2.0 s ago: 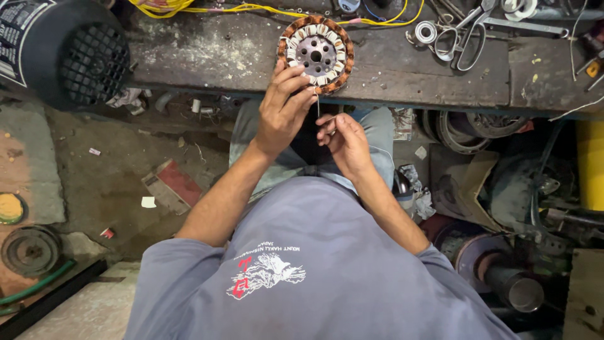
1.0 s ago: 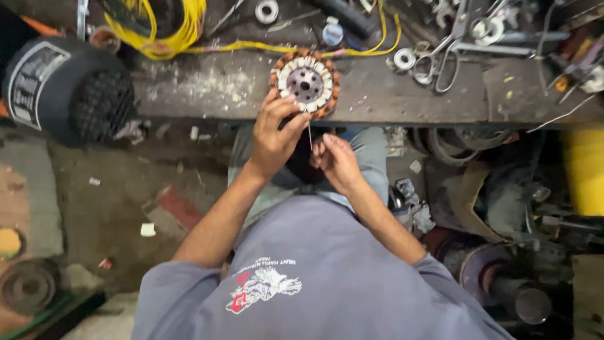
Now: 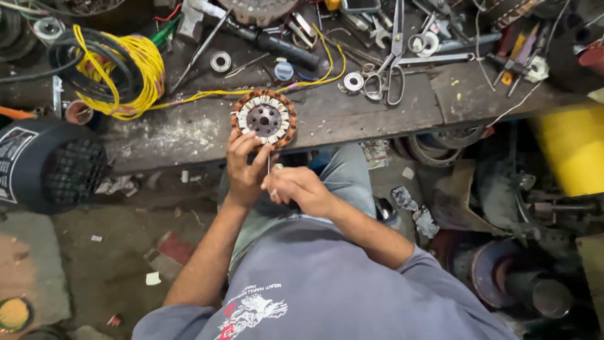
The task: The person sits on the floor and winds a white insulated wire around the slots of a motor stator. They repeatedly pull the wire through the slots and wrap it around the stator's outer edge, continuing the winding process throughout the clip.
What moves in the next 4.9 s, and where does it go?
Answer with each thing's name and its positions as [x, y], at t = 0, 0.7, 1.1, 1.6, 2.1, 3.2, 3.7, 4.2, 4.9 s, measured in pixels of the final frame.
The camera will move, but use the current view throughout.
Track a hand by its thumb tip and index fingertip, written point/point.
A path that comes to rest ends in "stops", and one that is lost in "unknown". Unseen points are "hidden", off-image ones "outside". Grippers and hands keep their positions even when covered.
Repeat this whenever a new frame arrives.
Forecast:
round motor stator with copper coils: [263, 120] [266, 117] [266, 119] [275, 117] [274, 118] [275, 119] [276, 122] stops
white winding cord: [269, 165] [284, 157] [283, 157] [292, 153] [290, 154] [297, 160] [329, 147] [306, 169] [310, 172]
left hand: [275, 155]/[270, 145] [271, 153]/[269, 147] [269, 152]/[268, 143] [280, 148]/[284, 132] [285, 150]/[284, 141] [288, 148]/[287, 144] [283, 156]/[284, 152] [316, 203]/[320, 176] [271, 168]/[275, 186]
right hand: [281, 178]/[282, 194] [300, 164]/[301, 177] [300, 162]/[300, 174] [298, 158]/[302, 171] [300, 158]/[302, 172] [315, 171]/[315, 185] [360, 140]/[361, 146] [335, 185]/[340, 182] [352, 181]/[358, 179]

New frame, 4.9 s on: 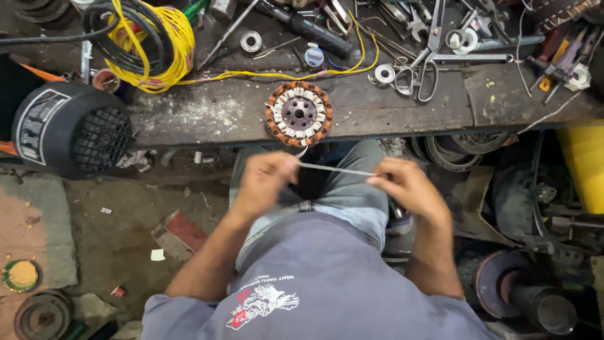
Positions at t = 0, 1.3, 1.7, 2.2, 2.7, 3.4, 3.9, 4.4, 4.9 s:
white winding cord: [330, 169] [303, 153] [300, 148] [293, 163] [333, 149] [334, 155] [333, 154] [327, 157] [331, 159]
left hand: [292, 161]/[293, 179] [270, 143]/[270, 162] [251, 144]/[249, 158] [252, 147]/[237, 144] [307, 161]/[309, 158] [308, 152]/[298, 130] [246, 109]/[242, 109] [245, 107]/[238, 105] [245, 105]/[239, 105]
right hand: [371, 183]/[377, 182] [355, 167]/[356, 164] [375, 145]/[374, 140] [333, 126]/[340, 125] [326, 136]/[330, 132] [332, 120]/[336, 117] [326, 123]/[330, 121] stops

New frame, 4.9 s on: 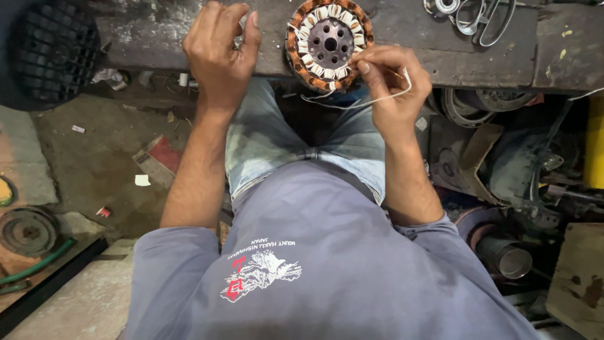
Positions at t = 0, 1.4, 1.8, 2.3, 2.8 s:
white winding cord: [359, 106] [352, 103] [347, 88] [339, 105] [329, 95]
left hand: [253, 13]/[244, 11] [257, 14]/[249, 14] [256, 16]/[250, 14] [255, 19]/[249, 17] [263, 23]/[248, 29]
right hand: [362, 61]/[369, 59] [371, 56]/[378, 58] [353, 46]/[360, 43] [349, 59]/[352, 57] [334, 65]/[337, 57]

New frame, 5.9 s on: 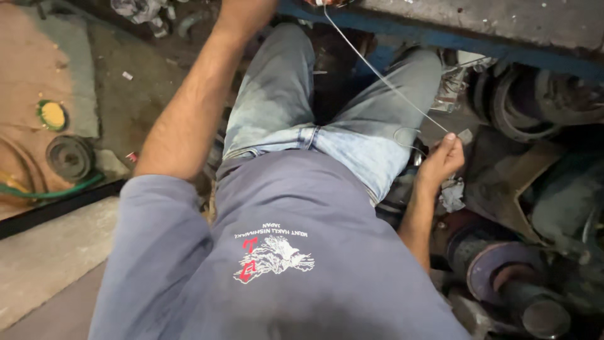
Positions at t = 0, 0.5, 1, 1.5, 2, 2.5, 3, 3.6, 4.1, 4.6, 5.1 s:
round motor stator with copper coils: [327, 2] [327, 2] [327, 2] outside outside outside outside outside outside outside outside
white winding cord: [387, 83] [374, 70] [378, 67] [395, 77] [383, 88] [341, 101] [360, 75] [361, 75] [293, 64] [338, 39] [296, 36]
right hand: [454, 133]/[440, 148] [433, 116]/[430, 135] [444, 121]/[434, 137] [442, 135]/[433, 152] [426, 127]/[420, 136] [414, 119]/[416, 147] [389, 121]/[387, 140] [374, 111]/[374, 129] [287, 132]/[289, 111] [338, 74]/[347, 42] [281, 82]/[286, 52]

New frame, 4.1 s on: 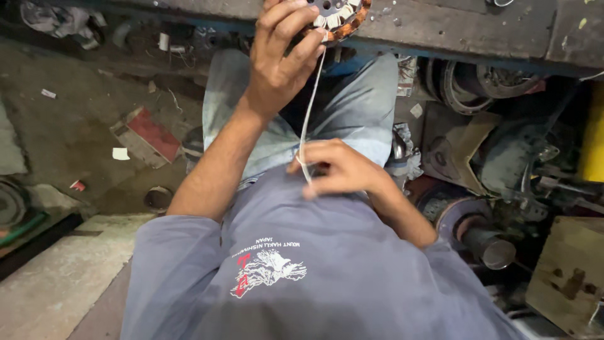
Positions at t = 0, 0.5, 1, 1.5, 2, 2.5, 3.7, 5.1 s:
round motor stator with copper coils: [327, 9] [323, 9] [327, 13] [332, 19] [353, 2] stops
white winding cord: [306, 123] [343, 92] [308, 98] [331, 92] [359, 100] [371, 94] [291, 69] [321, 104]
left hand: [322, 42]/[321, 29] [318, 42]/[317, 31] [315, 48]/[334, 28] [320, 42]/[335, 24] [350, 146]/[360, 124] [308, 133]/[301, 132] [315, 111]/[301, 86] [317, 97]/[326, 93]
right hand: [311, 191]/[305, 166] [346, 124]/[352, 95] [297, 142]/[298, 113] [325, 125]/[335, 131] [355, 145]/[354, 137] [410, 115]/[409, 111] [359, 119]/[357, 114] [342, 120]/[340, 115]

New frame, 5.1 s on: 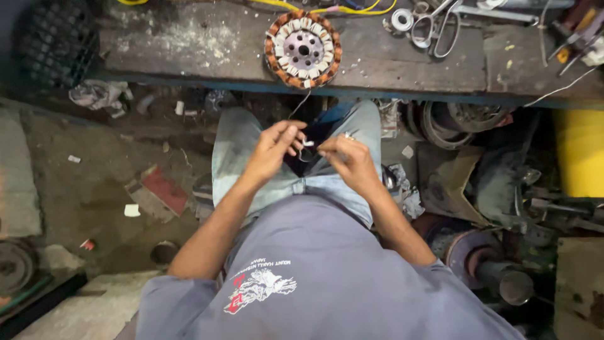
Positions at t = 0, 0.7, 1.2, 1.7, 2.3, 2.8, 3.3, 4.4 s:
round motor stator with copper coils: [303, 50] [303, 50] [303, 50] [303, 50] [303, 50] [303, 50] [280, 56] [281, 64]
white winding cord: [306, 142] [297, 119] [335, 143] [317, 128] [310, 97] [305, 108] [302, 102] [296, 102]
left hand: [302, 136]/[309, 133] [318, 144]/[316, 149] [319, 145]/[321, 147] [288, 110]/[282, 108] [259, 40]/[246, 48] [259, 40]/[248, 47] [270, 61]/[263, 70] [292, 109]/[290, 124]
right hand: [325, 153]/[323, 149] [329, 145]/[330, 142] [335, 133]/[337, 129] [345, 106]/[345, 99] [333, 66]/[334, 60] [326, 66]/[324, 61] [318, 64]/[316, 61] [315, 61]/[315, 60]

